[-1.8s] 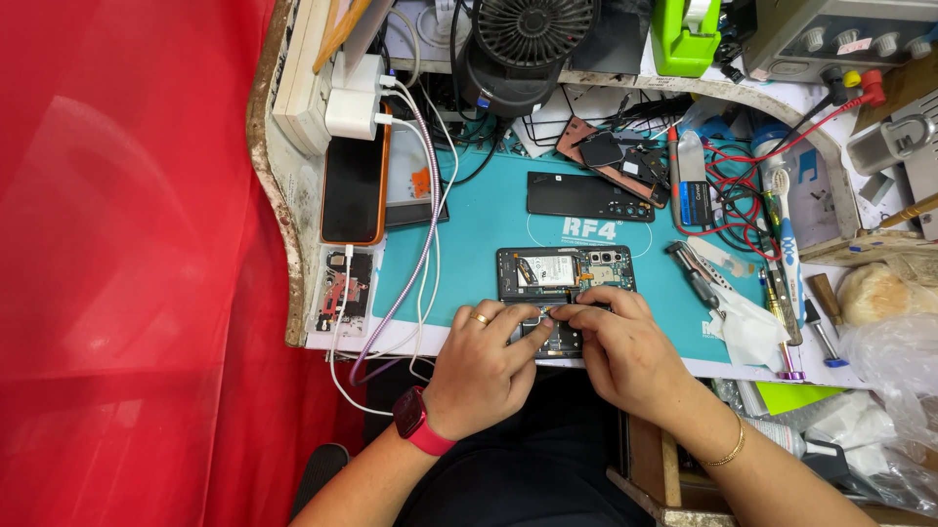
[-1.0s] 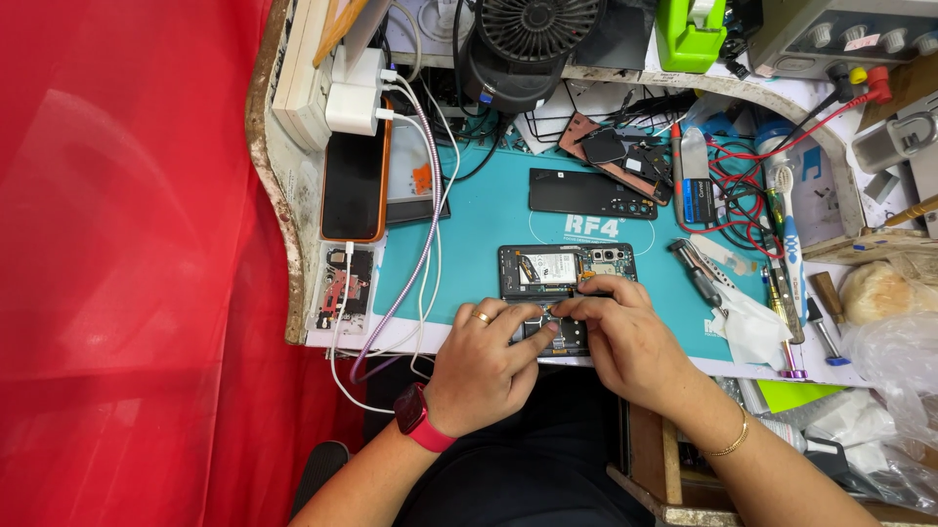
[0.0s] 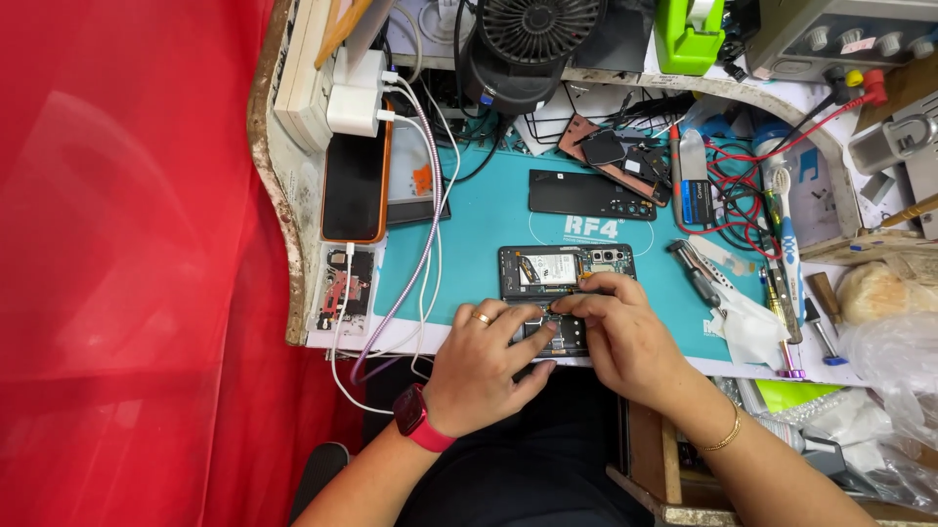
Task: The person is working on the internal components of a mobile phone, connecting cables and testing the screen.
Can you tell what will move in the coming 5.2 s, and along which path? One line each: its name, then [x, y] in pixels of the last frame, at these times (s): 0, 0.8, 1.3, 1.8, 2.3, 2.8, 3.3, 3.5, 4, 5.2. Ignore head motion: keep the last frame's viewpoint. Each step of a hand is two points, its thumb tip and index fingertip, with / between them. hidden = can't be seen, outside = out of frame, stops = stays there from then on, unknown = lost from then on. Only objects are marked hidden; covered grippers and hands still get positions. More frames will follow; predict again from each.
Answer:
left hand: [552, 362]/[551, 328] [557, 361]/[552, 327] [560, 298]/[551, 309] [545, 290]/[538, 304] [524, 291]/[532, 287] [515, 309]/[536, 302] [506, 299]/[538, 294] [503, 296]/[541, 292] [504, 296]/[543, 290] [503, 302]/[536, 294]
right hand: [595, 318]/[576, 313] [601, 325]/[571, 309] [582, 315]/[587, 309] [568, 297]/[560, 292] [567, 291]/[568, 267] [561, 287]/[571, 267] [567, 287]/[561, 270] [599, 296]/[574, 293] [593, 315]/[577, 319] [597, 317]/[572, 319]

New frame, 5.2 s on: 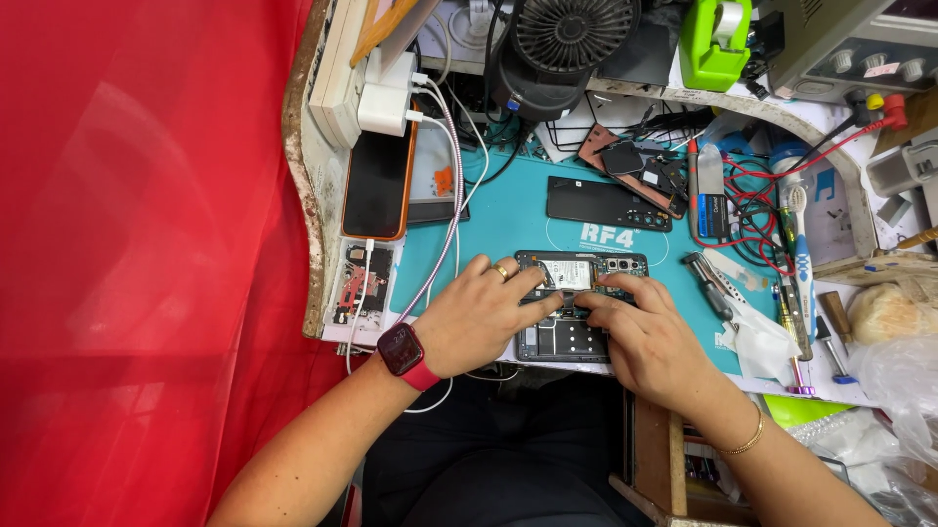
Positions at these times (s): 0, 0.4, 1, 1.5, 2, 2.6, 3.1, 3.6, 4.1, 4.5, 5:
right hand: [614, 324]/[589, 325] [612, 322]/[590, 324] [609, 325]/[591, 325] [612, 324]/[594, 325] [617, 324]/[598, 327] [643, 312]/[623, 320] [651, 311]/[623, 314] [638, 309]/[604, 304] [637, 311]/[605, 305] [638, 311]/[604, 305] [682, 319]/[655, 341]

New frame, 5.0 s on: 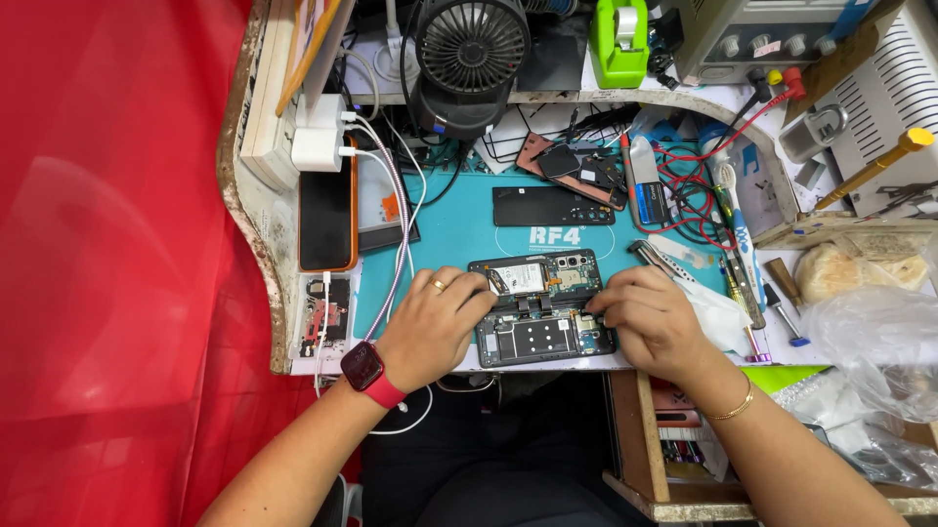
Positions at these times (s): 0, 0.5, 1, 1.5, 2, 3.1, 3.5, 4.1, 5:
left hand: [469, 306]/[492, 301] [468, 303]/[488, 292] [502, 266]/[519, 253] [543, 263]/[540, 261] [541, 259]/[538, 255] [538, 259]/[543, 253] [537, 258]/[545, 245] [542, 268]/[543, 247] [537, 340]/[539, 239]
right hand: [624, 306]/[604, 331] [607, 316]/[603, 338] [614, 313]/[605, 335] [619, 298]/[597, 317] [593, 305]/[575, 315] [593, 301]/[583, 314] [606, 299]/[592, 316] [600, 298]/[587, 313] [654, 277]/[633, 298]

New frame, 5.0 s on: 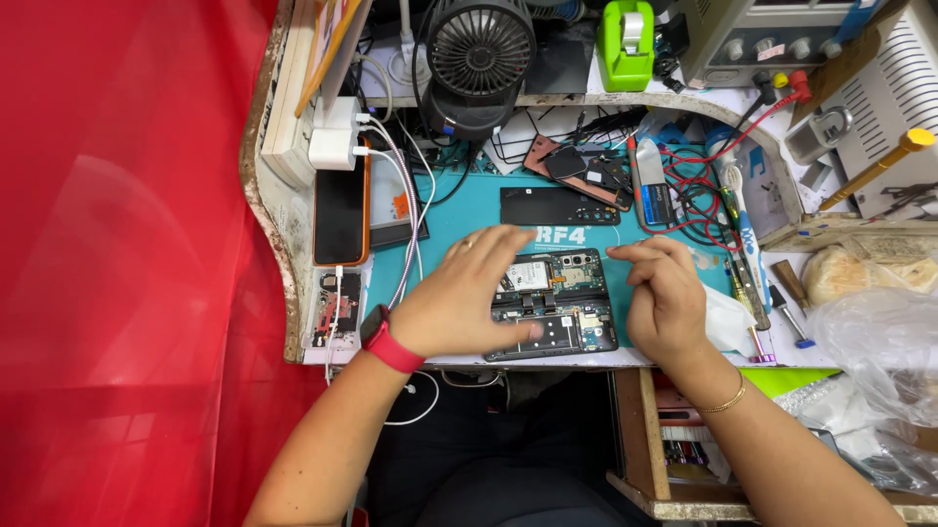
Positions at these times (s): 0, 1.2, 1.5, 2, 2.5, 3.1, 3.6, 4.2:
opened foldable phone: [545, 305] [550, 308] [556, 292] [514, 298] [513, 315] [520, 316] [365, 297] [474, 253]
left hand: [535, 328]/[538, 231] [550, 375]/[572, 271] [555, 366]/[563, 254] [450, 297]/[550, 261] [448, 307]/[542, 276] [460, 309]/[543, 278] [322, 307]/[415, 262] [401, 264]/[491, 221]
right hand: [652, 271]/[632, 292] [661, 263]/[642, 276] [662, 261]/[645, 272] [657, 261]/[642, 272] [632, 261]/[621, 252] [627, 219]/[607, 236] [489, 466]/[480, 434] [449, 389]/[450, 379]

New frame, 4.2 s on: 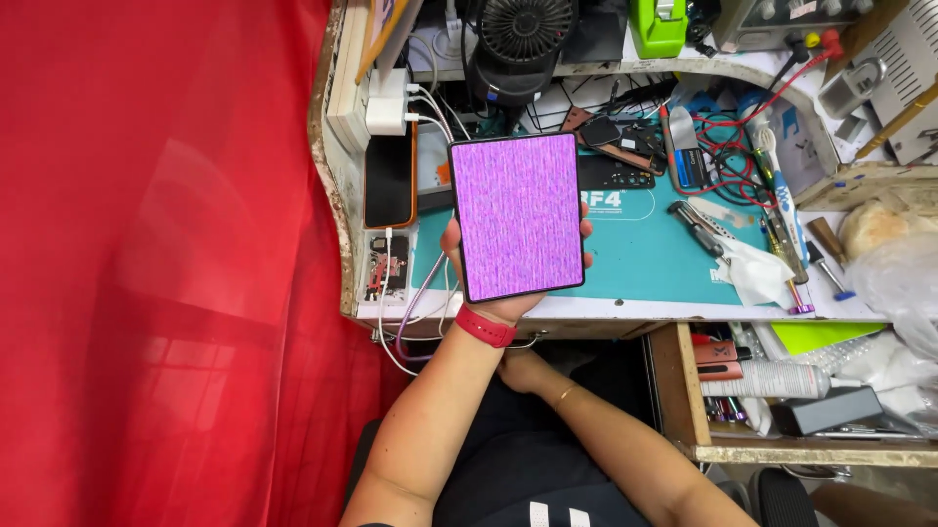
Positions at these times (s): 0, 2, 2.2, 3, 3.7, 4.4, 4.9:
opened foldable phone: [517, 217] [561, 152] [557, 150] [644, 181] [636, 207] [627, 212] [623, 215]
purple charging cable: [409, 310] hidden hidden [518, 344] stops
left hand: [455, 218]/[538, 179] [494, 149]/[579, 105] [497, 152]/[578, 108] [625, 203]/[595, 120] [611, 192]/[613, 169] [615, 182]/[617, 165] [615, 178]/[617, 169]

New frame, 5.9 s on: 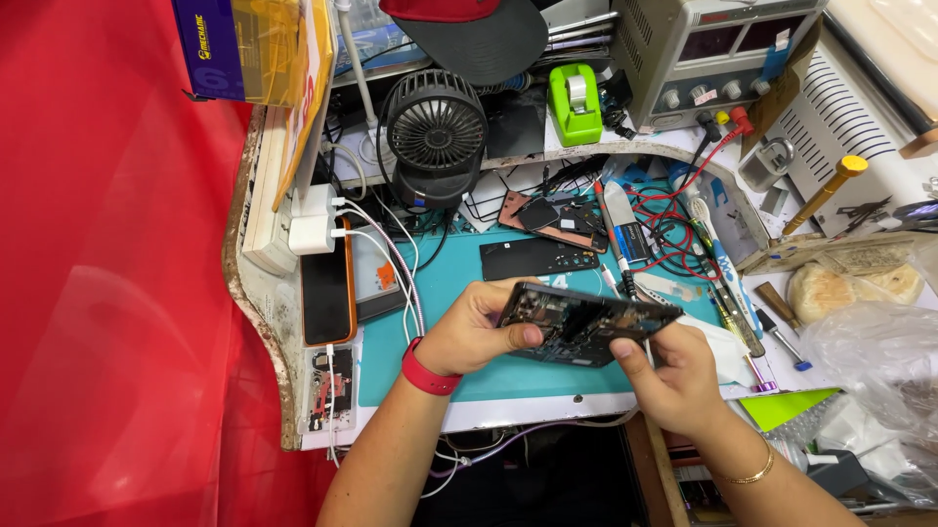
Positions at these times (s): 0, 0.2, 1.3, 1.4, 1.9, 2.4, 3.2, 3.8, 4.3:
opened foldable phone: [586, 324] [581, 316] [591, 316] [590, 316] [585, 319] [578, 324] [575, 323] [589, 322] [607, 340]
left hand: [543, 333]/[549, 332] [545, 330]/[563, 299] [521, 307]/[571, 303] [520, 307]/[571, 304] [530, 319]/[577, 292] [521, 349]/[563, 298] [537, 359]/[557, 331] [562, 350]/[573, 332] [568, 363]/[585, 341]
right hand: [621, 343]/[614, 332] [631, 325]/[621, 329] [636, 314]/[622, 315] [636, 313]/[623, 314] [642, 309]/[624, 318] [638, 328]/[617, 320] [625, 338]/[601, 336] [633, 326]/[620, 306] [616, 332]/[617, 305]

